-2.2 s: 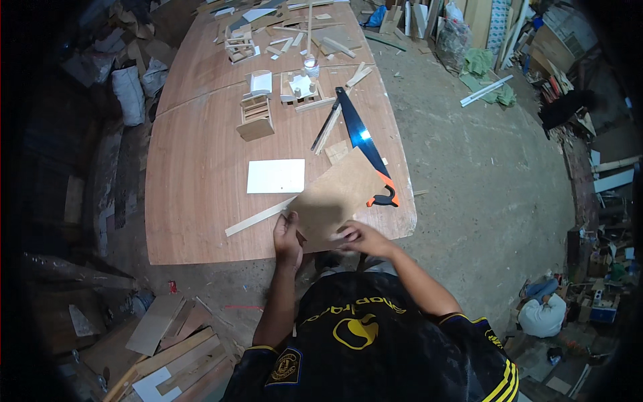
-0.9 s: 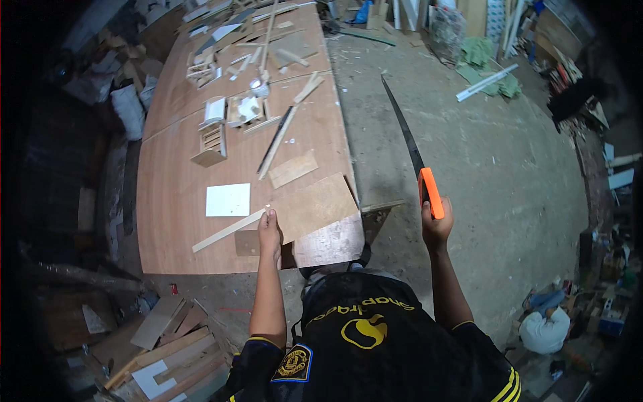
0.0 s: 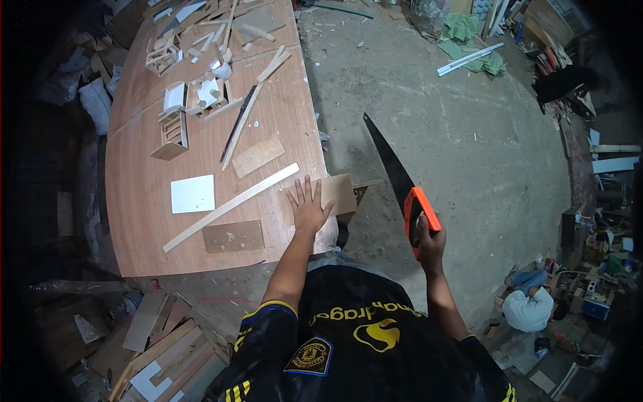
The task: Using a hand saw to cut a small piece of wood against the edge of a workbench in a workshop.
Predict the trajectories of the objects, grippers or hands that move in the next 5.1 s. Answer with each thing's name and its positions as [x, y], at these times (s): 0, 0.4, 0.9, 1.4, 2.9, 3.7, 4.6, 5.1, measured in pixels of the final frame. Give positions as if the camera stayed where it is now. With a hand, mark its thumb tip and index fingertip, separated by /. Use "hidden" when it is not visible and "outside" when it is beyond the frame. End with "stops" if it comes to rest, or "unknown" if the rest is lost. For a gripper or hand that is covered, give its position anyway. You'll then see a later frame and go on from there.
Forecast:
hand saw with orange handle: [401, 183] [365, 176] [334, 167] [312, 146] [305, 137] [308, 130] [323, 109] [309, 114]
left hand: [331, 201]/[314, 179] [336, 203]/[323, 179] [335, 197]/[329, 174] [331, 194]/[329, 173] [320, 185]/[315, 176] [317, 181]/[316, 176] [319, 184]/[315, 176] [322, 182]/[317, 176]
right hand: [422, 216]/[420, 218] [400, 220]/[400, 222] [374, 223]/[375, 225] [344, 214]/[353, 216] [334, 213]/[342, 214] stops

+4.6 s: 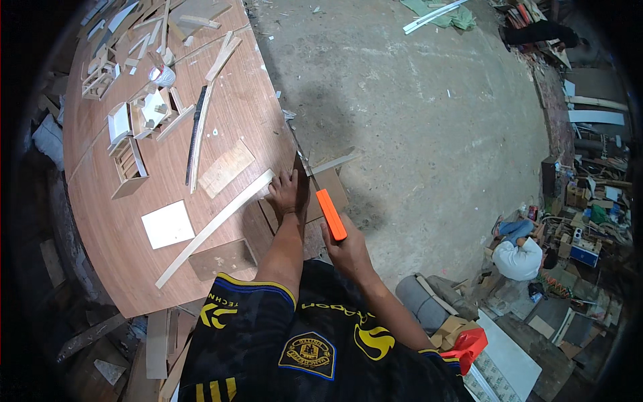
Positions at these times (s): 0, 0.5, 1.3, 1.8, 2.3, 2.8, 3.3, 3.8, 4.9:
hand saw with orange handle: [316, 184] [314, 183] [316, 189] [326, 218] [338, 238] [353, 199] [324, 189] stops
right hand: [324, 224]/[332, 224] [322, 225]/[331, 224] [323, 235]/[332, 233] [335, 272]/[345, 265] [349, 301]/[360, 296] [367, 266]/[374, 266] [338, 232]/[346, 230] [335, 235]/[343, 233] [333, 235]/[340, 233]

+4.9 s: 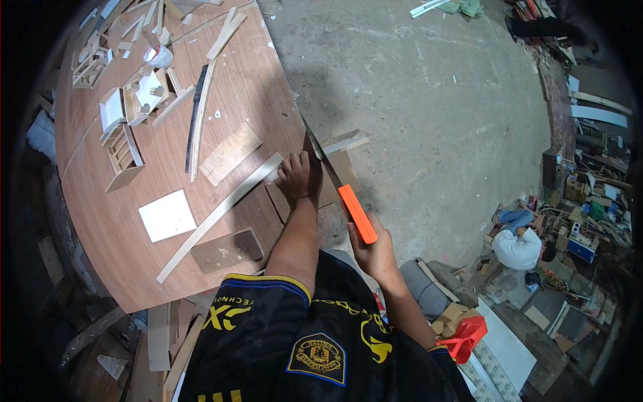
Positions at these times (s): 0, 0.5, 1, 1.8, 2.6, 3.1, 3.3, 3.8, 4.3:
hand saw with orange handle: [337, 179] [335, 178] [334, 179] [376, 239] [366, 231] [369, 232] [352, 202] [348, 200] [337, 181]
left hand: [310, 159]/[303, 156] [311, 158]/[304, 157] [306, 156]/[300, 157] [312, 161]/[306, 157] [318, 171]/[314, 155] [317, 170]/[315, 156] [318, 172]/[316, 151] stops
right hand: [350, 225]/[357, 223] [344, 226]/[354, 223] [338, 232]/[348, 226] [393, 303]/[404, 300] [385, 304]/[399, 293] [391, 306]/[398, 302] [373, 268]/[382, 263] [363, 256]/[372, 254] [348, 231]/[358, 234]

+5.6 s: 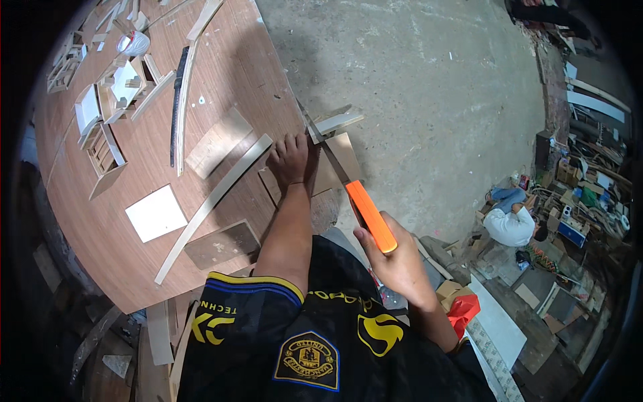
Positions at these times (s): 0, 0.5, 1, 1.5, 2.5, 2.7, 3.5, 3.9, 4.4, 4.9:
hand saw with orange handle: [345, 177] [348, 177] [351, 180] [347, 188] [354, 162] [340, 151] [336, 159] [338, 159] [336, 159] [335, 171]
left hand: [296, 137]/[293, 141] [299, 137]/[294, 142] [305, 136]/[298, 141] [305, 133]/[297, 127] [300, 130]/[298, 117] [296, 132]/[295, 119] [300, 131]/[300, 119] [304, 136]/[300, 119] [315, 147]/[297, 128] [305, 153]/[298, 131]
right hand: [359, 233]/[368, 227] [360, 232]/[374, 235] [368, 236]/[371, 234] [365, 247]/[372, 249] [376, 196]/[382, 209] [352, 194]/[360, 197] [346, 205]/[354, 210] [352, 201]/[359, 205] [342, 207]/[351, 207] [347, 218]/[351, 221]

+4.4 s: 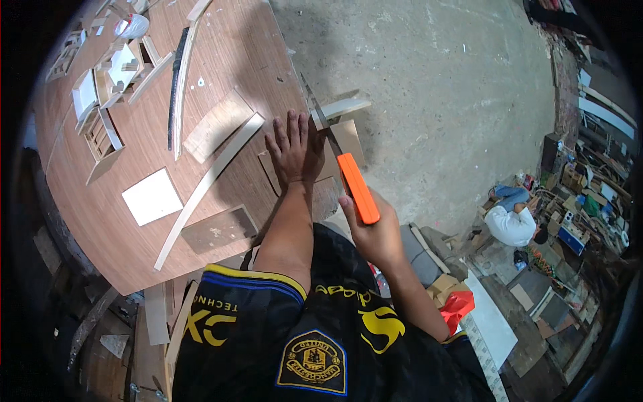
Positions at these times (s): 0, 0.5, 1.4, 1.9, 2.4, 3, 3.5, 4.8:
hand saw with orange handle: [339, 152] [338, 164] [346, 143] [334, 165] [333, 136] [330, 126] [325, 131] [393, 241]
right hand: [343, 204]/[352, 203] [347, 214]/[351, 217] [360, 165]/[365, 179] [337, 215]/[343, 212] [345, 178]/[349, 182] [334, 146]/[341, 154] [334, 173]/[339, 175] [427, 322]/[427, 325]

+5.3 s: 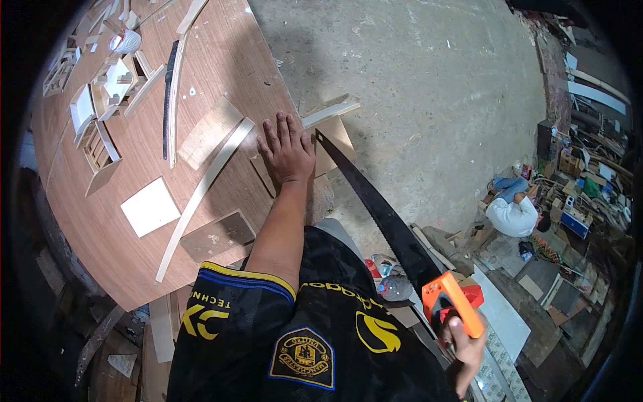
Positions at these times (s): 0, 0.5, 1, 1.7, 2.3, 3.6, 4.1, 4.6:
hand saw with orange handle: [400, 239] [427, 216] [399, 231] [368, 197] [342, 179] [333, 162] [325, 156] [320, 138]
right hand: [447, 321]/[449, 316] [477, 315]/[480, 303] [473, 308]/[479, 289] [402, 263]/[412, 250] [371, 236]/[383, 226] [352, 211]/[364, 208] [345, 201]/[359, 199] [336, 173]/[346, 176]

